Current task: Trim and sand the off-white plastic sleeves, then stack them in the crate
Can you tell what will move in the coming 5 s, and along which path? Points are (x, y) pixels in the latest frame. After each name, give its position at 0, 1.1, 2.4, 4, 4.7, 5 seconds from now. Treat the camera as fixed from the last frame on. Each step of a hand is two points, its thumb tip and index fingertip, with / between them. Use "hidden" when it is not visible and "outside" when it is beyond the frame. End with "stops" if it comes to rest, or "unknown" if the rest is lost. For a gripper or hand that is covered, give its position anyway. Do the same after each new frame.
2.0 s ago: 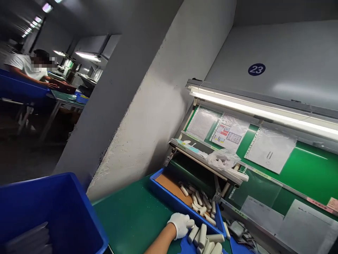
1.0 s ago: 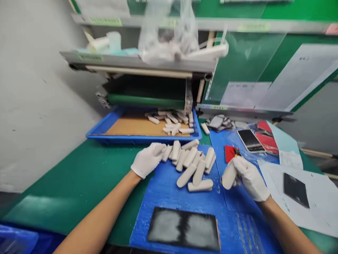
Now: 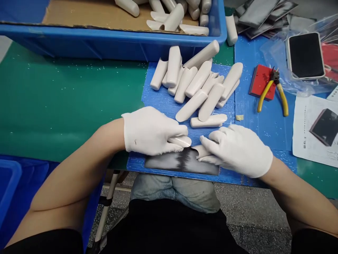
off-white plastic sleeve: (178, 142) (152, 156) (131, 149) (160, 156) (139, 165) (168, 157)
off-white plastic sleeve: (204, 151) (209, 164) (225, 156) (210, 165) (218, 170) (191, 157)
left hand: (182, 148)/(172, 140) (162, 164)/(161, 146) (131, 167)/(126, 134) (161, 163)/(146, 160) (147, 169)/(132, 163) (169, 166)/(157, 151)
right hand: (201, 152)/(209, 144) (197, 167)/(203, 161) (225, 172)/(232, 150) (204, 172)/(209, 162) (210, 174)/(211, 162) (193, 167)/(198, 156)

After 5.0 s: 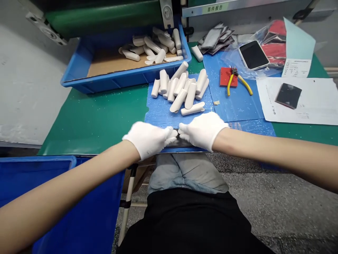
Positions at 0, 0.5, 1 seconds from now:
off-white plastic sleeve: (169, 135) (161, 134) (164, 145)
off-white plastic sleeve: (185, 132) (194, 134) (196, 142)
left hand: (169, 138)/(161, 134) (164, 137)/(160, 133) (166, 128)/(172, 151)
right hand: (186, 136)/(191, 132) (191, 137)/(194, 133) (196, 126)/(188, 148)

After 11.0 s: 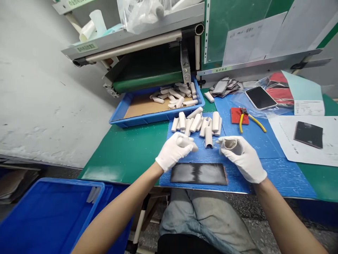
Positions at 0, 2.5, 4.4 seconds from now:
off-white plastic sleeve: (186, 143) hidden (179, 185)
off-white plastic sleeve: (229, 143) (223, 168) (212, 187)
right hand: (221, 148)/(222, 142) (224, 171)/(228, 166) (211, 194)/(213, 177)

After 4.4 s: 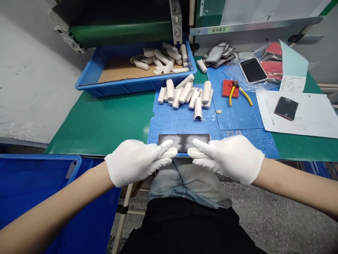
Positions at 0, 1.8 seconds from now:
off-white plastic sleeve: (199, 152) (206, 147)
left hand: (168, 161)/(169, 145) (170, 150)/(172, 139)
right hand: (197, 158)/(200, 145) (195, 148)/(197, 139)

